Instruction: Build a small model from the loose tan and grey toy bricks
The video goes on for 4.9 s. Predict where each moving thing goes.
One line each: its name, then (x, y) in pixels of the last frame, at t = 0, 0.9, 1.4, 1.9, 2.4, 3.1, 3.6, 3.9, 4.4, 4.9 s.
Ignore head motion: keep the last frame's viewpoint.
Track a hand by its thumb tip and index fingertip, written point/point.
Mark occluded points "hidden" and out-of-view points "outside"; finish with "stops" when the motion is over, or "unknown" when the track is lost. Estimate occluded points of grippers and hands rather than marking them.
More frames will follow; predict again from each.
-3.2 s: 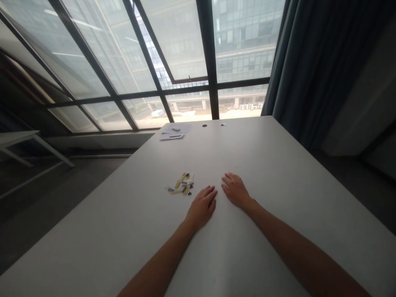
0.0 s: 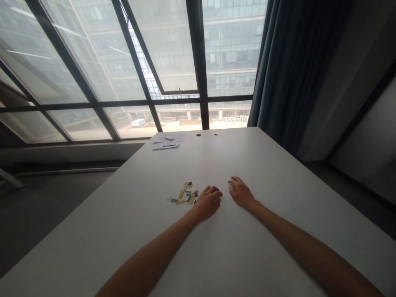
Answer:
long tan toy brick: (192, 199) (192, 199) (192, 199) (192, 199) (192, 199) (192, 199) (192, 199) (192, 199) (191, 207) (213, 191)
left hand: (219, 200)/(224, 197) (219, 200)/(224, 196) (219, 200)/(224, 197) (219, 200)/(225, 197) (220, 200)/(225, 196) (215, 198)/(220, 193) (192, 200)/(192, 202) (190, 210)/(191, 211) (190, 214)/(194, 204) (212, 198)/(212, 188)

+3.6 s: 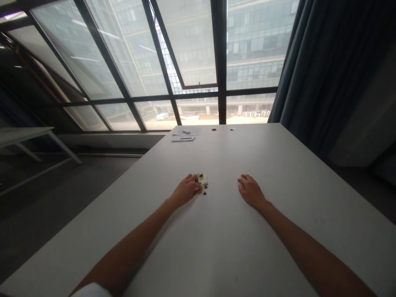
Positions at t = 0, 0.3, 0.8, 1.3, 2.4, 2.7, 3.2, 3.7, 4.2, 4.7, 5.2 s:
long tan toy brick: (202, 190) (202, 190) (199, 196) (221, 185) (234, 184) stops
left hand: (201, 190)/(201, 192) (199, 199)/(200, 200) (198, 202)/(202, 194) (220, 191)/(221, 181) (233, 190)/(235, 179) stops

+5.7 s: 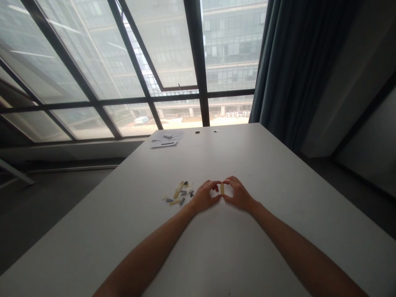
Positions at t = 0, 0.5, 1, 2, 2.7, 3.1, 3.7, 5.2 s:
left hand: (219, 196)/(221, 184) (220, 195)/(221, 184) (219, 196)/(222, 185) (219, 196)/(221, 184) (217, 187)/(216, 181) stops
right hand: (224, 194)/(222, 185) (224, 194)/(222, 185) (224, 194)/(222, 185) (224, 194)/(222, 185) (225, 187)/(224, 187) (225, 191)/(222, 187) (226, 187)/(224, 186) (227, 186)/(225, 184)

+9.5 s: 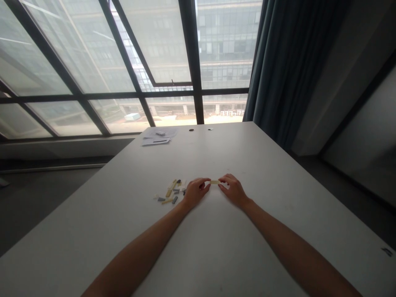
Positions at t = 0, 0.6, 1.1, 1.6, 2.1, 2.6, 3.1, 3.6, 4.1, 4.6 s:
left hand: (208, 185)/(211, 181) (208, 185)/(210, 182) (208, 186)/(209, 182) (210, 186)/(210, 184) (213, 188)/(211, 186) (212, 187)/(212, 186) (213, 188)/(212, 188) stops

